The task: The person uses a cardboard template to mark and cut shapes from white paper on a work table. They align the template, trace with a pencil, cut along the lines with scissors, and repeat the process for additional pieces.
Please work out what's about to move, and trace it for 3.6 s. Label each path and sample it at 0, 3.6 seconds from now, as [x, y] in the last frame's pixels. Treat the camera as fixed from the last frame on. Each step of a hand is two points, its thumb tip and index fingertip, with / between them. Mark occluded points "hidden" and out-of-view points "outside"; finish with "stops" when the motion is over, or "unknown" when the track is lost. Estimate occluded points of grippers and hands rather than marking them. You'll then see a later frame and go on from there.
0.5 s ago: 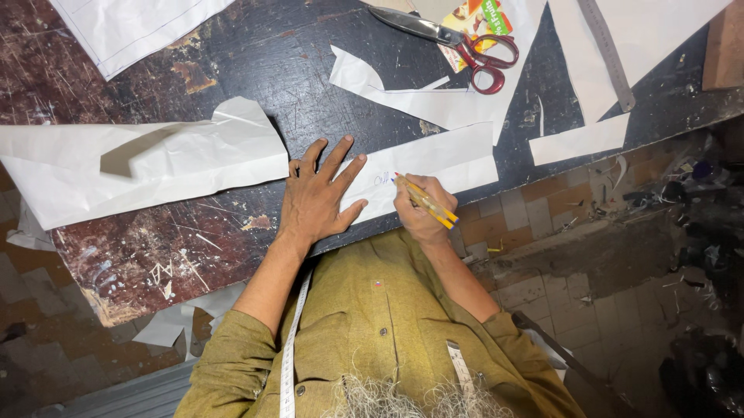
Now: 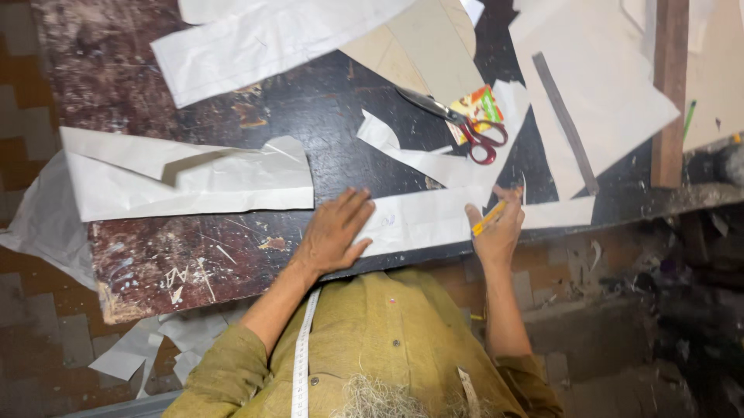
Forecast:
folded white paper offcut: [186, 176] [240, 150]
left hand: [367, 239]/[369, 202] [376, 166]/[360, 139]
right hand: [469, 209]/[500, 189] [591, 122]/[622, 106]

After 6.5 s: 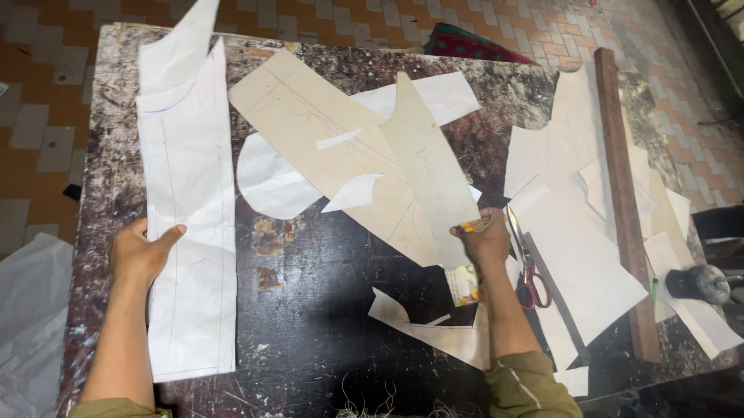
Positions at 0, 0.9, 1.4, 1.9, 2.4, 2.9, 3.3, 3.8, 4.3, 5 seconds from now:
yellow pencils: [474, 225] [565, 276] [562, 280] [561, 274] [437, 255] [552, 294] [539, 288] [579, 333] [580, 333] [642, 290]
red-handled scissors: [527, 265] [527, 265] [527, 265] [527, 265] [527, 265] [532, 266] [528, 261] [574, 302] [583, 307] [583, 307]
colorful juice carton piece: [465, 284] [515, 302] [517, 310] [516, 301] [377, 296] [266, 296] [266, 296] hidden hidden hidden
long white pattern pieces with traced lines: [188, 226] [296, 131] [299, 166] [255, 146] [274, 161] [427, 85] stops
white pattern piece with rounded end: [360, 128] [360, 128] [360, 128] [344, 105] [325, 70] hidden hidden hidden hidden hidden
wide beige cardboard template: [343, 157] [518, 164] [516, 160] [506, 150] [374, 126] [314, 111] stops
narrow pointed cardboard template: [430, 168] [574, 229] [572, 227] [551, 222] [425, 198] [324, 196] stops
large white paper pattern sheet: [570, 238] [570, 238] [570, 238] [570, 238] [570, 238] [570, 238] [570, 238] [607, 252] [577, 247] [580, 241]
left hand: [190, 224]/[179, 221] [288, 151]/[293, 138] [301, 171]/[265, 131] [253, 161]/[227, 142] [273, 184]/[248, 170] [309, 183]/[296, 163] [550, 204]/[525, 188] [626, 142]/[597, 174] [567, 167]/[564, 160] [590, 156]/[578, 149]
right hand: [452, 230]/[484, 216] [550, 261]/[576, 266] [551, 264]/[573, 269] [537, 260]/[555, 264] [414, 243]/[434, 234] [533, 288]/[560, 284] [528, 301]/[547, 281] [564, 339]/[589, 315] [572, 330]/[579, 312] [623, 289]/[650, 278]

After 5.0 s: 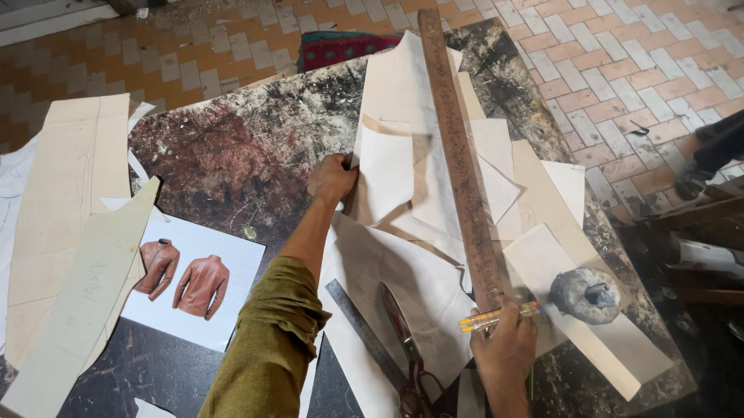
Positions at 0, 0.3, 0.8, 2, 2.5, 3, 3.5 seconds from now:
large white paper pattern sheet: [389, 273] [397, 271] [402, 276] [394, 280] [388, 280] [383, 301] [401, 328]
long wooden ruler: [467, 197] [464, 186] [460, 175] [462, 169] [462, 170] [465, 182] [473, 181]
left hand: [362, 166]/[354, 159] [373, 154]/[374, 127] [394, 168]/[376, 149] [374, 183]/[344, 133] [309, 162]/[303, 157] [327, 221]/[306, 192] [316, 298]/[334, 299]
right hand: [472, 319]/[503, 297] [472, 320]/[503, 297] [471, 313]/[507, 298] [473, 312]/[508, 287] [473, 314]/[507, 290] [477, 311]/[512, 291] [490, 313]/[515, 296]

